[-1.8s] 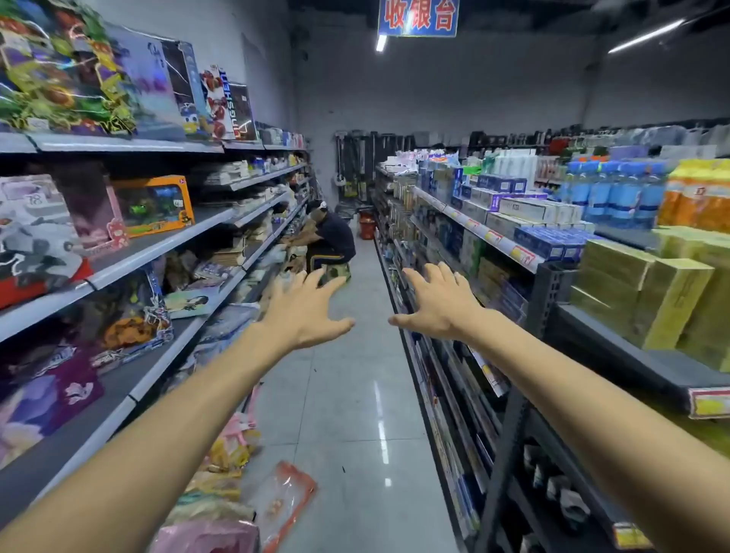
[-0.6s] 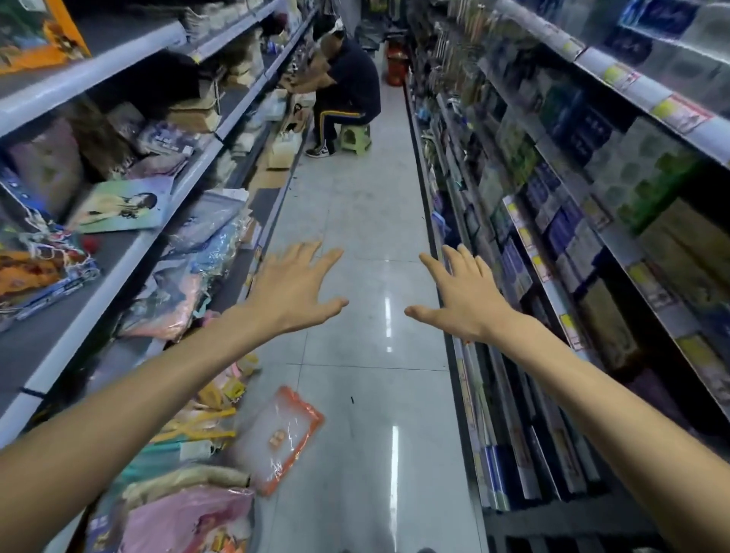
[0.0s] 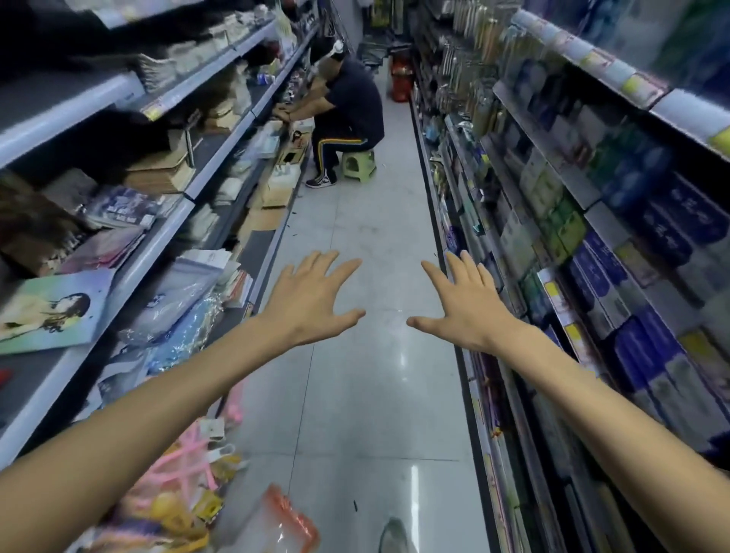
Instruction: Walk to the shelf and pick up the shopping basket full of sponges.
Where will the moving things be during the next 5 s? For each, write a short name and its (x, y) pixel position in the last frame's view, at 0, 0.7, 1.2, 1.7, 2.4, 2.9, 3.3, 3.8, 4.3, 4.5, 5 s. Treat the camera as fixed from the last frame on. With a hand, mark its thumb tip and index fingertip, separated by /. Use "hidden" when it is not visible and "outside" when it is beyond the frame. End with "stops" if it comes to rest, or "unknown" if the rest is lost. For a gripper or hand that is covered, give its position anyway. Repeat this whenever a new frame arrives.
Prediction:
left hand: (362, 309)/(354, 256) (362, 162)/(357, 137) (360, 115)/(356, 98) (382, 75)/(378, 62) (380, 45)/(379, 33) (395, 35)/(394, 25) (400, 23)/(399, 16) (394, 22)/(392, 15) (392, 13)/(389, 6) (391, 9)/(388, 3) (382, 5)/(380, 0)
right hand: (409, 314)/(427, 256) (393, 166)/(404, 137) (391, 121)/(400, 101) (404, 79)/(412, 64) (394, 49)/(400, 37) (404, 36)/(411, 25) (408, 27)/(413, 18) (402, 22)/(406, 14) (399, 13)/(403, 7) (397, 10)/(401, 4) (390, 8)/(393, 3)

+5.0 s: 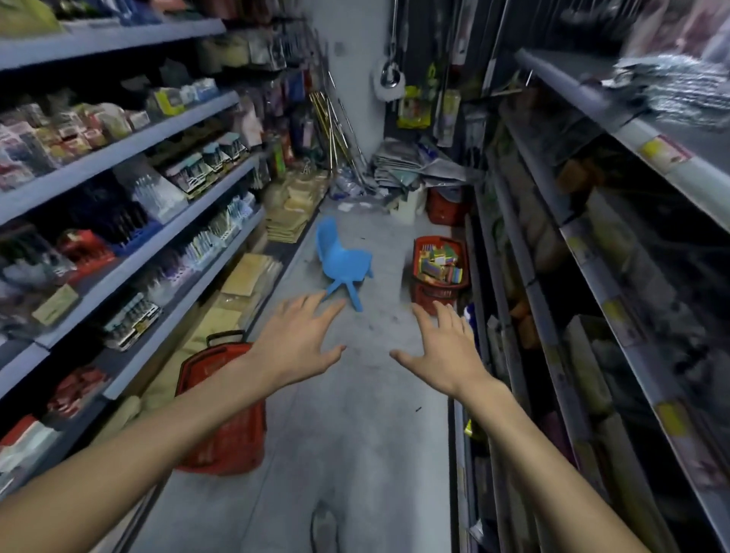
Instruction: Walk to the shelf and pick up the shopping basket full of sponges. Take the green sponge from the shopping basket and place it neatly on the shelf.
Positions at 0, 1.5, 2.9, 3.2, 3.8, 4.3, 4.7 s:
left hand: (346, 343)/(343, 293) (428, 158)/(436, 156) (442, 194)/(453, 199) (442, 230)/(453, 234) (442, 241)/(452, 242) (434, 242)/(445, 241) (440, 251)/(455, 251)
right hand: (391, 347)/(417, 300) (443, 167)/(461, 169) (447, 198)/(459, 211) (439, 233)/(449, 243) (433, 249)/(441, 254) (426, 246)/(436, 251) (435, 250)/(443, 254)

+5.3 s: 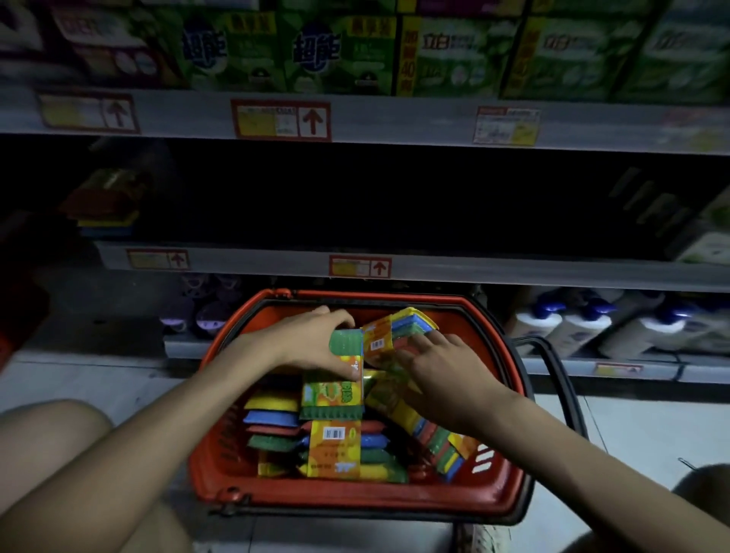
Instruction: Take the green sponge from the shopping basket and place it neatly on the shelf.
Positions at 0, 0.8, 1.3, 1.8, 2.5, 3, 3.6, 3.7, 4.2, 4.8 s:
green-topped multicolor sponge pack: (334, 376) (325, 287) (302, 261) (253, 261) (319, 324) (314, 321) (298, 296) (296, 292) (283, 295) (172, 249)
green-topped multicolor sponge pack: (401, 408) (401, 408) (401, 408) (401, 408) (405, 403) (392, 339) (369, 311) (371, 308) (367, 325) (297, 316)
left hand: (363, 377)/(355, 323) (321, 272)/(300, 259) (278, 267)/(273, 257) (239, 266)/(241, 268) (303, 323)/(303, 324) (302, 316)/(302, 325) (290, 305)/(289, 307) (286, 301)/(290, 301) (270, 300)/(276, 300) (163, 261)/(172, 274)
right hand: (390, 379)/(385, 341) (353, 319)/(365, 270) (314, 294)/(353, 244) (301, 292)/(297, 278) (386, 404)/(430, 412) (395, 379)/(399, 307) (374, 321)/(368, 309) (371, 319)/(399, 268) (355, 305)/(396, 261) (261, 275)/(279, 294)

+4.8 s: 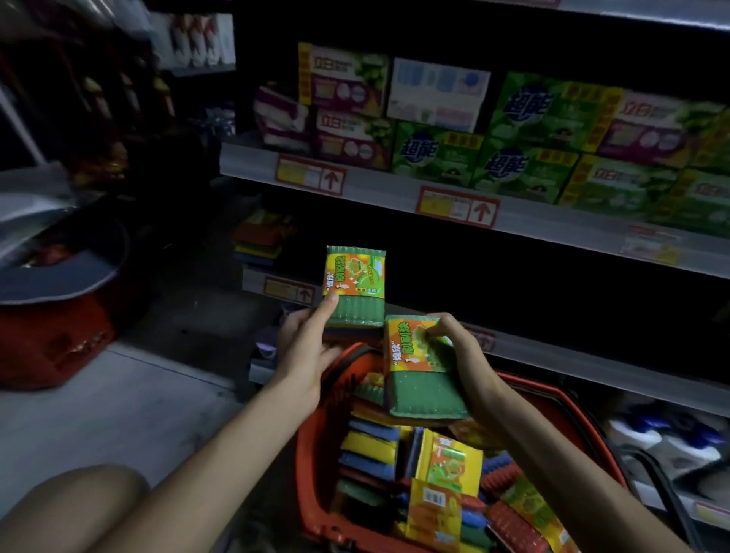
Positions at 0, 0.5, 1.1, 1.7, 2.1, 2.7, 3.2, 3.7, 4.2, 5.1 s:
green-topped multicolor sponge pack: (355, 288) (323, 270) (313, 239) (304, 244) stops
green-topped multicolor sponge pack: (423, 369) (352, 372) (315, 327) (306, 317) (309, 319) (307, 318) (304, 320) (314, 330) (316, 329) (317, 325)
left hand: (336, 296)/(328, 307) (294, 265)/(288, 276) (276, 241)/(278, 237) (273, 264)/(262, 254) (251, 268)/(249, 257) (242, 263)/(227, 252) (245, 268)/(219, 257) (237, 267)/(235, 267) (239, 264)/(241, 270) (238, 268)/(232, 271)
right hand: (424, 326)/(416, 345) (329, 315)/(331, 280) (292, 277)/(320, 252) (284, 268)/(297, 263) (286, 272)/(302, 262) (287, 274)/(296, 258) (282, 275)/(299, 263) (297, 281)/(312, 260) (298, 278)/(315, 267) (300, 273)/(324, 263)

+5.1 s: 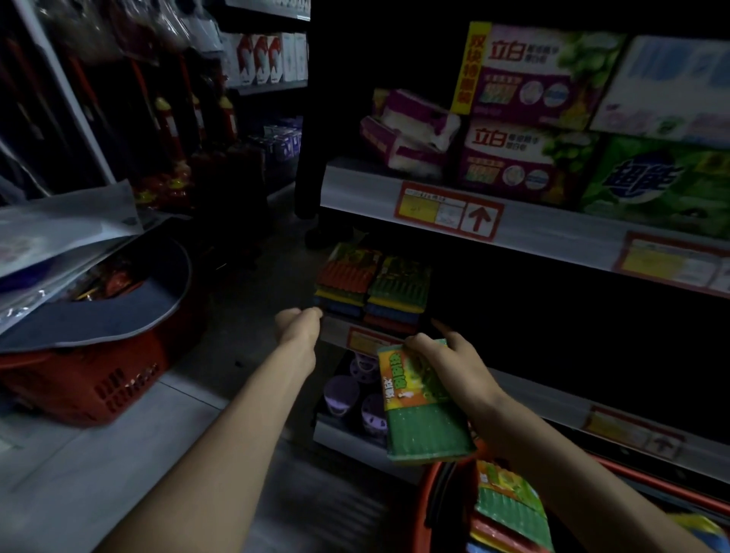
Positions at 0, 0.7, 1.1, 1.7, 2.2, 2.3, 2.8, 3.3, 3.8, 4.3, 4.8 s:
green-topped multicolor sponge pack: (423, 402) (418, 405) (467, 416) (550, 394) (503, 353) (496, 342) (477, 301) (455, 310) stops
left hand: (317, 314)/(308, 316) (318, 316)/(313, 320) (398, 353)/(398, 347) (584, 444)/(557, 410) (522, 382)/(492, 366) (507, 369)/(474, 357) (467, 327)/(430, 307) (445, 339)/(441, 328) (424, 336)/(422, 340) (418, 340)/(427, 339) (503, 385)/(514, 379)
right hand: (408, 335)/(430, 317) (408, 341)/(427, 330) (477, 351)/(488, 339) (612, 338)/(594, 348) (550, 377)/(563, 354) (530, 381)/(538, 363) (492, 329)/(511, 324) (474, 340)/(493, 312) (475, 346)/(493, 312) (481, 348)/(492, 312) (566, 397)/(551, 347)

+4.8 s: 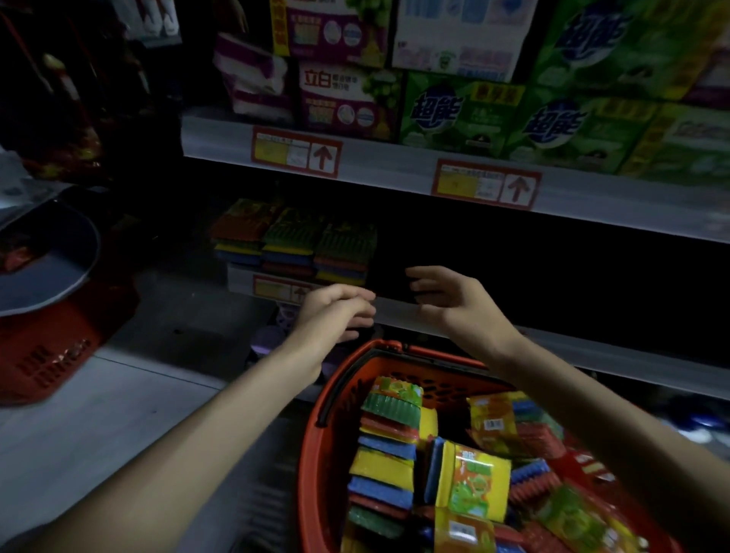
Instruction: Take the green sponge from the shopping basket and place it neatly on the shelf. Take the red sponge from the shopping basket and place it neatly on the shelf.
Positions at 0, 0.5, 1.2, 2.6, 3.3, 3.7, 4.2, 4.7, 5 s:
red-topped multicolor sponge pack with barcode label: (468, 532) (468, 532) (468, 532) (525, 506) (516, 469) (518, 475) (520, 478) (518, 423) (517, 390)
green-topped multicolor sponge pack: (391, 413) (391, 413) (405, 416) (452, 419) (464, 441) (493, 434) (496, 454) stops
red-topped multicolor sponge pack: (576, 525) (576, 525) (576, 525) (576, 525) (576, 525) (576, 525) outside (634, 527) (711, 512)
left hand: (364, 303)/(374, 298) (441, 357)/(456, 355) (419, 454)/(402, 388) (438, 390)/(413, 407) (433, 453)/(414, 386) (422, 450)/(418, 359) (490, 498)/(498, 400) (484, 445)/(522, 363) (483, 407)/(499, 329)
right hand: (415, 307)/(407, 268) (526, 430)/(515, 377) (530, 503)/(522, 465) outside/(528, 463) (581, 504)/(565, 473) outside/(570, 505) outside/(567, 494) (580, 479)/(580, 437) (652, 418)/(627, 428)

